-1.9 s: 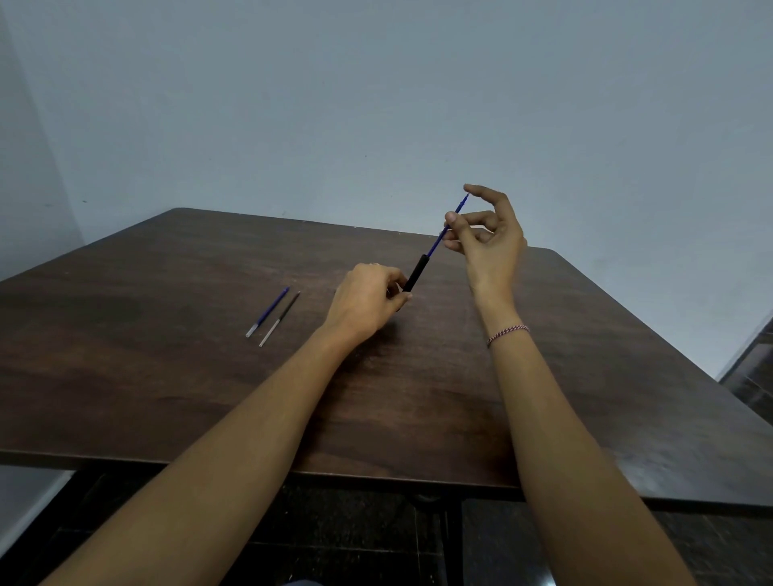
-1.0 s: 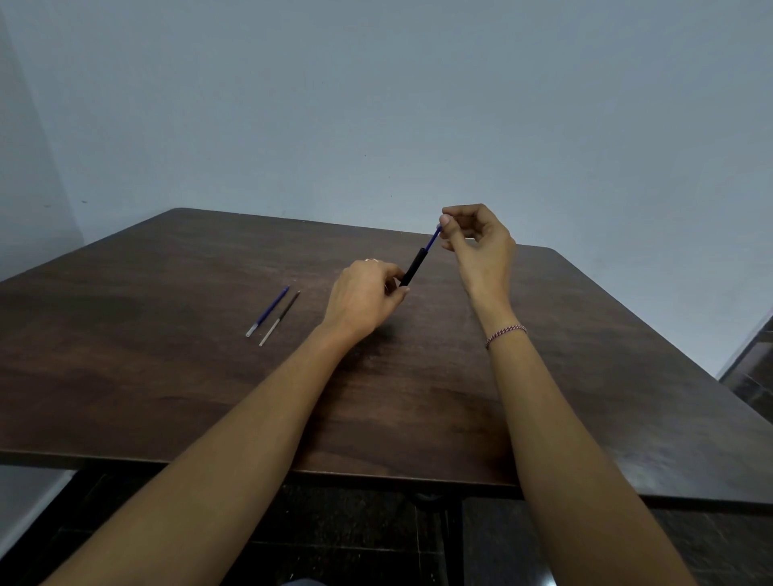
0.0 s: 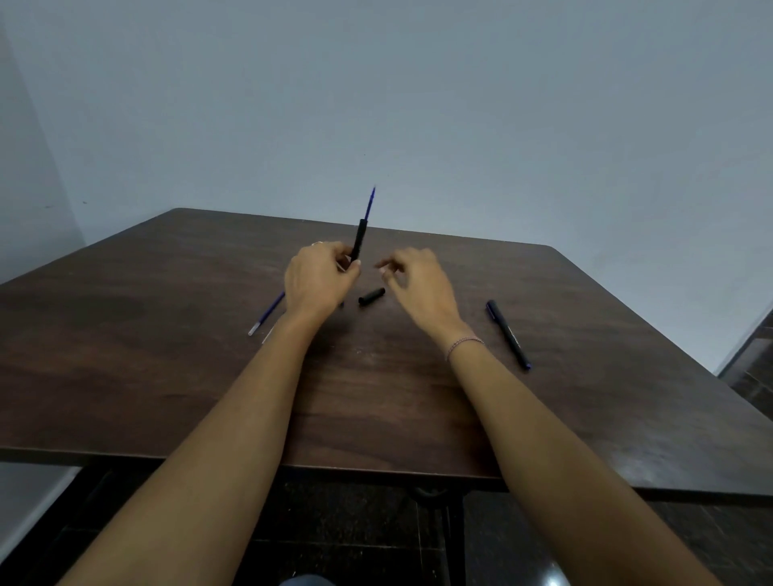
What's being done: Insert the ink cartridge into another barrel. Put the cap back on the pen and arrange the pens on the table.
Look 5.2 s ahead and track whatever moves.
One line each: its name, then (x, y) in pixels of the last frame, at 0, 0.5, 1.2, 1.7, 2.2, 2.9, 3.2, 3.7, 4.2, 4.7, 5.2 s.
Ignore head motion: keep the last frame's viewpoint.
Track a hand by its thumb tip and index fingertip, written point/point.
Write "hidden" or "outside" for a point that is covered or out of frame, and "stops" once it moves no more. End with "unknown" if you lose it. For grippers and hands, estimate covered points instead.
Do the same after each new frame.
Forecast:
black pen barrel: (358, 245) (339, 237) (336, 235) (339, 238) (371, 253) (395, 276) stops
blue ink cartridge: (370, 205) (346, 194) (341, 193) (345, 195) (388, 212) (420, 243) (424, 247) (425, 246) (421, 248) hidden hidden
blue and black pen tip section: (342, 304) (338, 302) (334, 298) (367, 280) (419, 256) (461, 222) (460, 219) (450, 222) (443, 220) (425, 231) (424, 236)
left hand: (358, 259)/(351, 249) (340, 248)/(337, 245) (337, 245)/(330, 241) (338, 249)/(330, 242) (369, 268)/(363, 258) (393, 287)/(391, 275) stops
right hand: (383, 269)/(379, 266) (337, 300)/(335, 294) (338, 300)/(336, 298) (380, 288)/(368, 262) (413, 264)/(420, 239) (461, 219)/(478, 214) (460, 218)/(478, 210) (446, 221)/(463, 210) (431, 230)/(455, 208) (410, 245)/(435, 218) (411, 252)/(432, 225)

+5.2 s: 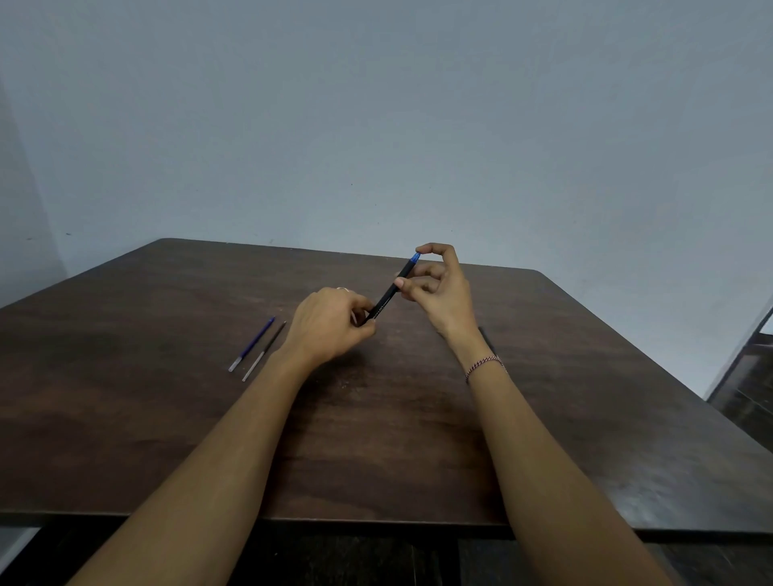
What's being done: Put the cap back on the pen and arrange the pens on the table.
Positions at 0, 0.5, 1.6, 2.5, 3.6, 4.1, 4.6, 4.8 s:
right hand: (396, 282)/(417, 254) (405, 270)/(415, 252) (415, 260)/(413, 261) (422, 263)/(428, 240) (415, 260)/(412, 257) (410, 266)/(420, 246) (423, 261)/(411, 254) (418, 262)/(412, 260)

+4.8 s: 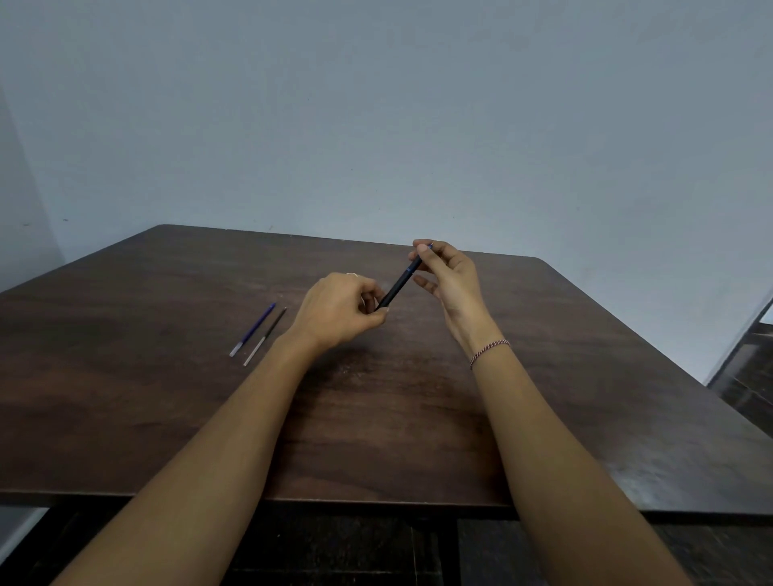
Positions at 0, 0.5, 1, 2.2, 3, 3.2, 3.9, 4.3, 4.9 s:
black pen barrel: (394, 291) (394, 290) (389, 291) (391, 288) (387, 288) (370, 268) (331, 254) (335, 255) (372, 274)
blue and black pen tip section: (417, 261) (418, 258) (415, 250) (411, 245) (410, 247) (380, 228) (322, 212) (328, 213) (378, 232)
dark blue pen cap: hidden hidden hidden hidden hidden (362, 313) (360, 314) (372, 310) (410, 265)
left hand: (389, 307)/(383, 300) (390, 307)/(383, 298) (390, 308)/(381, 295) (391, 309)/(384, 297) (388, 308)/(380, 294) (372, 293)/(363, 285) (342, 271)/(330, 271) (345, 272)/(333, 272) (375, 297)/(365, 287)
right hand: (419, 247)/(414, 246) (415, 247)/(410, 246) (410, 254)/(418, 230) (408, 255)/(405, 241) (401, 252)/(402, 246) (402, 250)/(396, 248) (340, 311)/(358, 312) (355, 314)/(366, 311) (397, 271)/(414, 252)

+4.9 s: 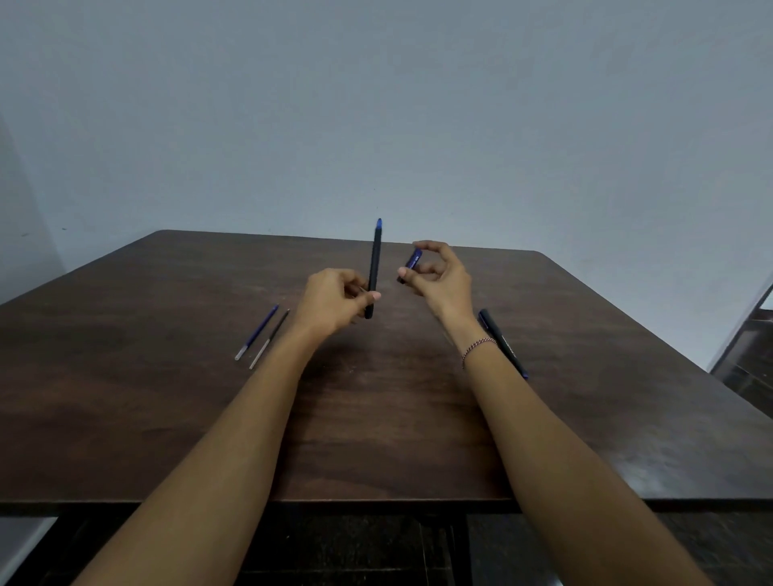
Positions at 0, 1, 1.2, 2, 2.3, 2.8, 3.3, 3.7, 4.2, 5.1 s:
black pen barrel: (373, 273) (400, 288) (402, 287) (418, 288) (428, 295) (449, 303) (468, 319) (482, 338) (491, 344) (491, 345)
dark blue pen cap: (412, 262) (439, 241) (437, 242) (440, 254) (437, 255) (455, 261) (457, 290) (473, 312) (479, 319) (480, 320)
left hand: (378, 295)/(367, 287) (391, 310)/(388, 298) (394, 312)/(390, 299) (401, 330)/(404, 291) (427, 341)/(420, 311) (448, 343)/(432, 330) (494, 353)/(454, 336) (509, 371)/(457, 316) (518, 378)/(467, 311) (516, 380)/(472, 296)
right hand: (398, 269)/(415, 250) (430, 244)/(447, 226) (428, 248)/(447, 230) (419, 267)/(445, 243) (426, 252)/(437, 245) (431, 254)/(453, 251) (480, 241)/(451, 277) (500, 260)/(471, 304) (499, 266)/(475, 309) (498, 266)/(478, 311)

